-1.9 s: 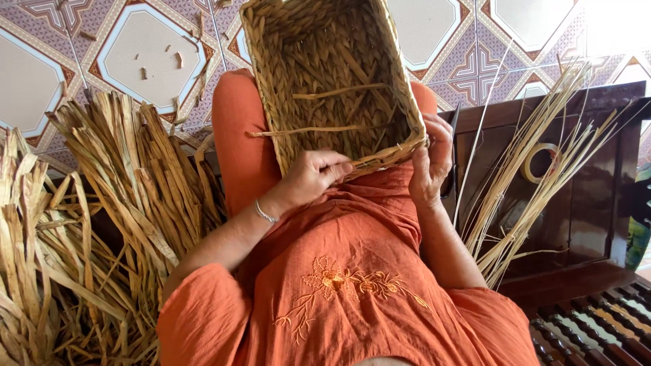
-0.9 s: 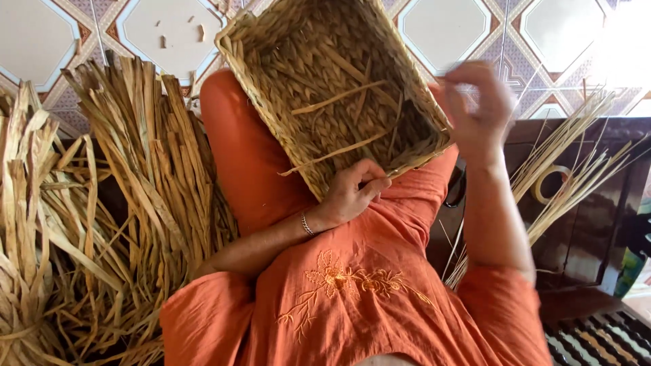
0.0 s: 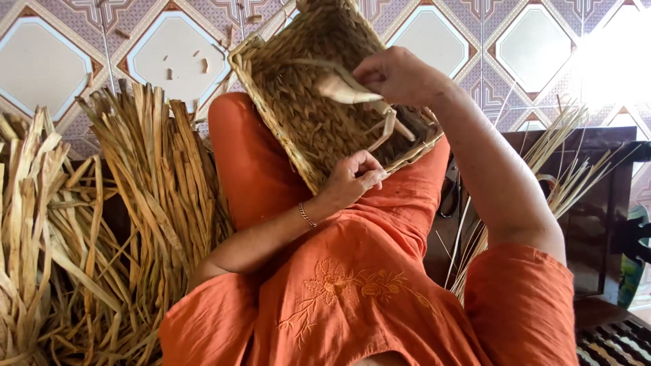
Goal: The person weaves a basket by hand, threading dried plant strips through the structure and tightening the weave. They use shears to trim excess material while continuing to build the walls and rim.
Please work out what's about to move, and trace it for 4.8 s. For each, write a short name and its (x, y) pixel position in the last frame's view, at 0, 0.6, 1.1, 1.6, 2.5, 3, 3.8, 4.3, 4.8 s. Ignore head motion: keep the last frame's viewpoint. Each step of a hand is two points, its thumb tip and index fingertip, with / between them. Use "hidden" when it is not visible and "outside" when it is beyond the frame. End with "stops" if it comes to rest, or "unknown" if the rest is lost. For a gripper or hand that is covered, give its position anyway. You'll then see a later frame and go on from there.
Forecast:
woven rectangular basket: (331, 97) (330, 85) (347, 100) (341, 96) (347, 95) (353, 99) stops
short dried plant strip: (351, 94) (358, 67) (423, 158) (394, 132) (415, 163) (391, 134) (388, 139) (393, 155) (381, 148)
long dried plant strip: (384, 130) (338, 122) stops
left hand: (382, 174)/(379, 174) (378, 167)/(378, 168) (373, 145)/(376, 145) (362, 139)/(362, 141) (366, 140)/(365, 132) (368, 147)/(372, 143) (366, 146)/(368, 144) (360, 142)/(362, 130) (361, 142)/(363, 133)
right hand: (365, 87)/(354, 76) (365, 49)/(359, 47) (424, 181)/(418, 181) (392, 145)/(387, 121) (405, 162)/(405, 161) (379, 149)/(384, 138) (381, 150)/(390, 148) (398, 175)/(398, 170) (382, 160)/(377, 152)

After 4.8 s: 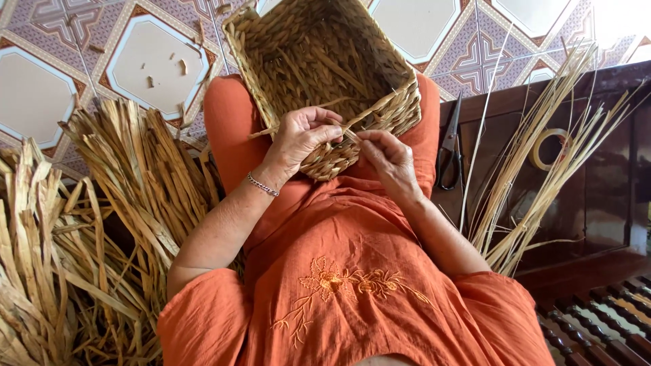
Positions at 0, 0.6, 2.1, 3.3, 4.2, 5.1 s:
short dried plant strip: (352, 134) (342, 121) (349, 139) (331, 119) (342, 140) (335, 136)
left hand: (337, 130)/(340, 119) (338, 135)/(336, 131) (339, 139)/(337, 134) (346, 145)/(332, 129) (339, 143)/(337, 133) (333, 141)/(331, 135)
right hand: (364, 145)/(358, 137) (341, 93)/(345, 97) (350, 155)/(356, 162) (327, 116)/(332, 116) (347, 155)/(349, 158) (323, 170)/(327, 171)

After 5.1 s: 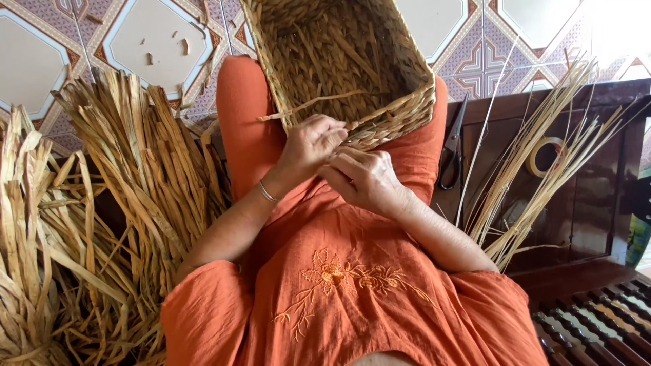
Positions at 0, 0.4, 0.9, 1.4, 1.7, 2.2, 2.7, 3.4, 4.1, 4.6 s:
short dried plant strip: (346, 128) (334, 117) (334, 115) (345, 122) (344, 126) stops
left hand: (343, 133)/(341, 127) (341, 117)/(343, 117) (346, 114)/(319, 106) (350, 111)/(338, 109) (335, 129)/(339, 124) (337, 139)/(334, 128) (333, 117)/(331, 117) (328, 120)/(327, 125) (322, 129)/(327, 123) (325, 139)/(321, 135)
right hand: (331, 162)/(335, 164) (354, 143)/(356, 142) (350, 135)/(351, 106) (346, 136)/(341, 131) (354, 132)/(357, 133) (336, 135)/(340, 134) (336, 134)/(337, 125) (331, 137)/(345, 130) (331, 137)/(345, 127) (335, 137)/(345, 124)

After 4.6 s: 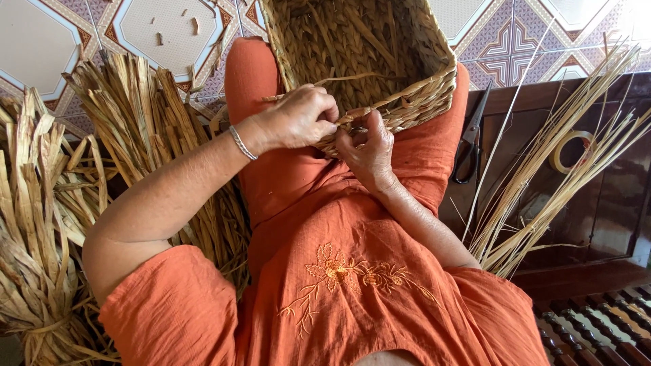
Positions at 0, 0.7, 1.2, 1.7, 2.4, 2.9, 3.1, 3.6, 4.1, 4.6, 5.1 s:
woven rectangular basket: (356, 59) (353, 59) (354, 61) (353, 62) (347, 64) (348, 63) (340, 59) (343, 58) (356, 55) (346, 64) (345, 60)
short dried plant strip: (348, 118) (345, 119) (346, 121) (344, 123) (342, 117) (336, 118) (333, 115) (340, 122) (343, 65) (330, 65) (324, 49)
left hand: (331, 132)/(328, 128) (331, 129)/(330, 123) (334, 129)/(335, 127) (333, 129)/(331, 129) (334, 123)/(331, 125) (324, 124)/(324, 118) (324, 119)/(321, 121) (330, 125)/(327, 126) (330, 62)/(326, 73) (322, 77)/(320, 66) (312, 54)/(310, 38)
right hand: (342, 130)/(353, 117) (339, 131)/(349, 116) (337, 135)/(356, 131) (347, 130)/(347, 134) (440, 89)/(468, 73) (411, 83)/(435, 60) (402, 83)/(435, 54) (414, 93)/(438, 65) (409, 86)/(454, 39) (394, 92)/(437, 54) (349, 111)/(335, 84)

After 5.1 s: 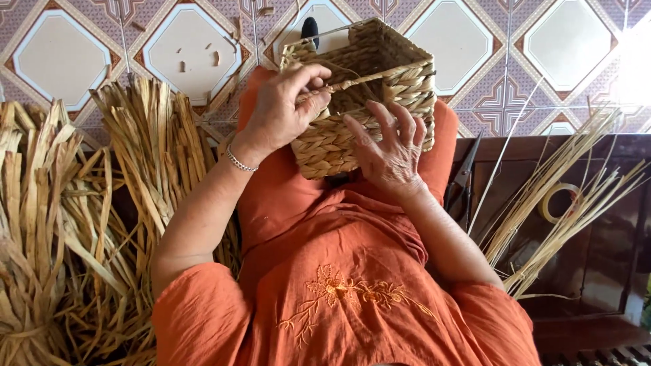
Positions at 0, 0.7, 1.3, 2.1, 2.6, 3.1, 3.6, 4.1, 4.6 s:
woven rectangular basket: (358, 98) (358, 100) (355, 97) (343, 111) stops
large black shears: (461, 180) (461, 180) (461, 180) (461, 180) (463, 184) (465, 184) (455, 179) (466, 179) (487, 180)
long dried plant strip: (334, 67) (334, 67) (334, 67) (339, 89) (351, 70) outside (380, 5) (490, 11) (483, 73)
left hand: (330, 90)/(329, 76) (337, 102)/(334, 93) (308, 87)/(315, 75) (320, 87)/(337, 59) (329, 28)/(320, 37) (310, 3)/(311, 13) (345, 7)/(345, 17) (450, 7)/outside (414, 84)/(411, 106)
right hand: (357, 141)/(347, 116) (355, 140)/(344, 127) (396, 119)/(439, 80) (404, 172)/(418, 151) (450, 204)/(468, 202) (444, 215)/(469, 198) (439, 205)/(467, 182) (452, 52)/(441, 51) (566, 56)/(546, 53)

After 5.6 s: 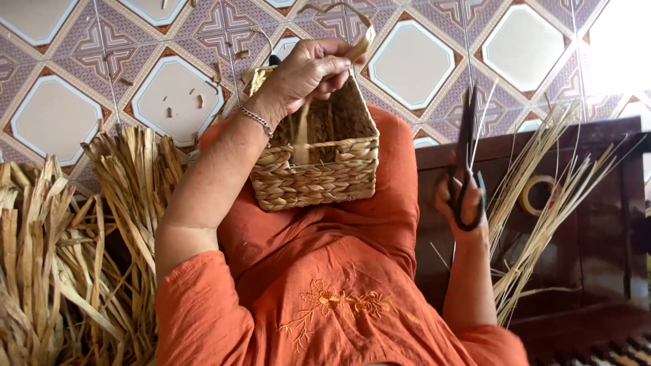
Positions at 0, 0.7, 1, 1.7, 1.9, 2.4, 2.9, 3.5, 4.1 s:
large black shears: (466, 163) (429, 142) (439, 157) (466, 202) (475, 207) (552, 209) (474, 208) (458, 194) (459, 199)
long dried plant strip: (356, 51) (374, 69) (396, 83) (449, 137) (460, 141) (495, 155) (418, 210) (402, 123) (327, 88)
cut piece of dried plant strip: hidden hidden hidden hidden hidden hidden (437, 207) (454, 191) (454, 191)
left hand: (346, 60)/(360, 59) (360, 72)/(359, 88) (381, 90)/(380, 99) (431, 133)/(432, 143) (441, 143)/(445, 154) (496, 147)/(507, 153) (446, 182)/(440, 182) (401, 108)/(405, 94) (316, 79)/(322, 70)
right hand: (463, 179)/(455, 168) (463, 177)/(397, 138) (454, 186)/(411, 154) (496, 254)/(437, 185) (503, 260)/(440, 190) (556, 241)/(519, 201) (459, 219)/(482, 211) (454, 199)/(461, 193) (333, 100)/(333, 95)

